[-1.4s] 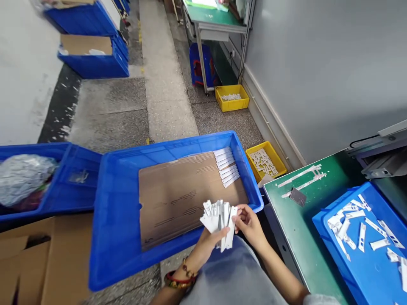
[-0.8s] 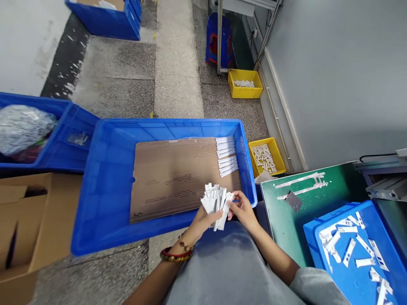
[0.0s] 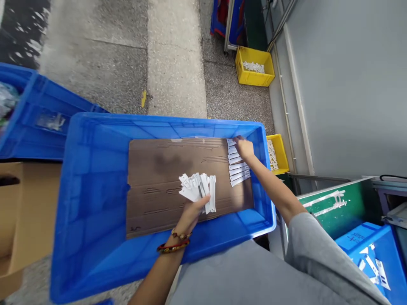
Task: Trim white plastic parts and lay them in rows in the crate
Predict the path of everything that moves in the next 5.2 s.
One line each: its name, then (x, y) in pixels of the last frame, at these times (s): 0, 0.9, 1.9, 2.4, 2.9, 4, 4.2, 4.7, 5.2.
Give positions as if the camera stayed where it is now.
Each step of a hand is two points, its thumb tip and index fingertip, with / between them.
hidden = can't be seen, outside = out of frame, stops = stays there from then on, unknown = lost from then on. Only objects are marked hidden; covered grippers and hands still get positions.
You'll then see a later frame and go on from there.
bunch of white plastic strips: (199, 190) (202, 186) (205, 186) (206, 186) (208, 187) (215, 189) (216, 191) (210, 188) (210, 187)
white plastic strip: hidden hidden hidden hidden hidden hidden hidden (227, 203) (237, 183)
left hand: (211, 193)/(205, 183) (214, 191)/(204, 176) (216, 191)/(210, 179) (216, 192)/(212, 181) (218, 193)/(215, 182) (223, 200)/(222, 192) (226, 202)/(226, 194) (221, 197)/(220, 194) (220, 197)/(217, 188)
right hand: (237, 145)/(234, 144) (234, 149)/(233, 149) (238, 166)/(235, 163) (237, 166)/(235, 165) (239, 176)/(236, 174) (248, 184)/(247, 184) (233, 188)/(229, 180) (237, 195)/(239, 195) (244, 188)/(250, 181)

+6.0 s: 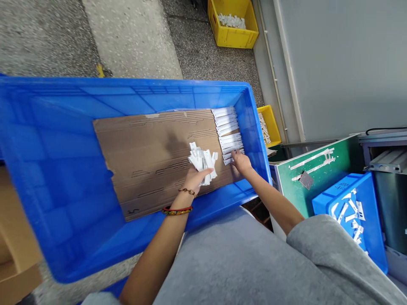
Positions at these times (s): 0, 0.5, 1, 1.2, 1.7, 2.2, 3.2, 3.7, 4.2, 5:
bunch of white plastic strips: (203, 162) (208, 163) (210, 164) (210, 163) (211, 164) (212, 164) (207, 162) stops
white plastic strip: hidden (222, 171) (234, 167) (234, 166) (233, 163) stops
right hand: (233, 161)/(232, 155) (222, 169)/(221, 166) (245, 160)/(242, 160) (243, 158)/(242, 159) (244, 158)/(241, 158) (244, 159)/(242, 160) (243, 168)/(240, 168) (246, 165)/(244, 165) (243, 165)/(241, 164) (247, 169)/(245, 171)

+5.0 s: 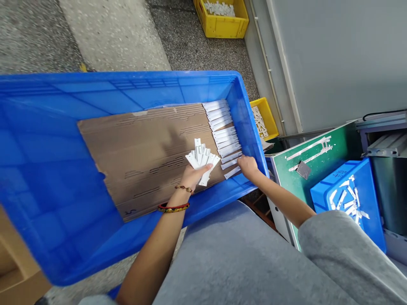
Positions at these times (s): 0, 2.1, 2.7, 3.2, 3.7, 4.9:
right hand: (243, 163)/(241, 165) (232, 169)/(231, 171) (232, 160)/(229, 160) (231, 150)/(228, 150) (232, 152)/(229, 151) (227, 133)/(222, 131)

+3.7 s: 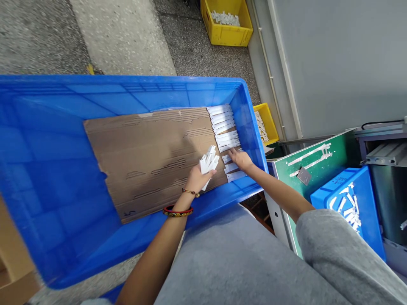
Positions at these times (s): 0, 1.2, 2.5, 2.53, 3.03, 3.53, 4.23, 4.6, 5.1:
bunch of white plastic strips: (209, 162) (208, 163) (210, 163) (210, 163) (209, 164) (209, 164) (206, 162) (205, 162) (190, 160)
right hand: (234, 155)/(231, 155) (230, 137)/(225, 135) (228, 138)/(224, 136) (228, 138)/(224, 136) (226, 126)/(221, 125) (226, 127)/(222, 125) (221, 118)/(217, 117) (216, 120)/(215, 111) (203, 154)/(204, 157)

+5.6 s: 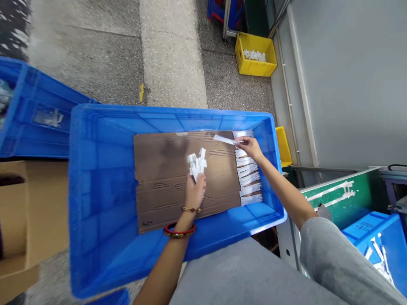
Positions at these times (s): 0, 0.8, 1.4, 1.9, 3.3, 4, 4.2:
bunch of white plastic strips: (197, 164) (203, 162) (204, 164) (207, 164) (206, 163) (212, 164) (201, 161)
white plastic strip: (225, 140) (218, 136) stops
white plastic strip: hidden hidden (212, 157) (222, 138) stops
left hand: (206, 172)/(206, 175) (212, 166)/(211, 167) (214, 168)/(212, 166) (209, 170)/(209, 169) (210, 169)/(210, 167) (217, 172)/(217, 168) (208, 167)/(208, 173)
right hand: (233, 144)/(231, 143) (229, 136)/(229, 135) (216, 145)/(215, 151) (232, 138)/(231, 137) (230, 138)/(229, 138) (223, 172)/(223, 172) (229, 160)/(230, 164)

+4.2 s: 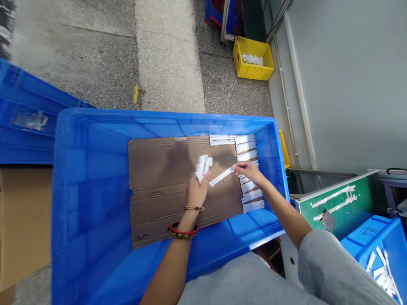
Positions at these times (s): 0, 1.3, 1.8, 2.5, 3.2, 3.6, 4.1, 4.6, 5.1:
bunch of white plastic strips: (203, 167) (201, 172) (195, 172) (198, 171) (210, 177) (205, 171) (207, 173) (216, 184) (204, 172)
white plastic strip: (222, 176) (223, 148) stops
white plastic strip: hidden (215, 174) (224, 157) (222, 153) stops
white plastic strip: hidden hidden hidden hidden (220, 182) (225, 167) (221, 159) stops
white plastic strip: hidden hidden hidden hidden hidden hidden hidden (222, 180) (221, 168)
left hand: (210, 173)/(210, 179) (213, 173)/(212, 176) (205, 170)/(206, 174) (209, 171)/(208, 174) (213, 179)/(207, 184) (206, 174)/(204, 175) (209, 176)/(206, 178) (218, 185)/(217, 188) (208, 173)/(211, 171)
right hand: (232, 166)/(232, 170) (219, 169)/(217, 163) (233, 151)/(232, 147) (233, 153)/(234, 150) (224, 181)/(224, 174) (234, 165)/(233, 164) (233, 158)/(232, 155) (226, 185)/(225, 181) (232, 168)/(229, 166)

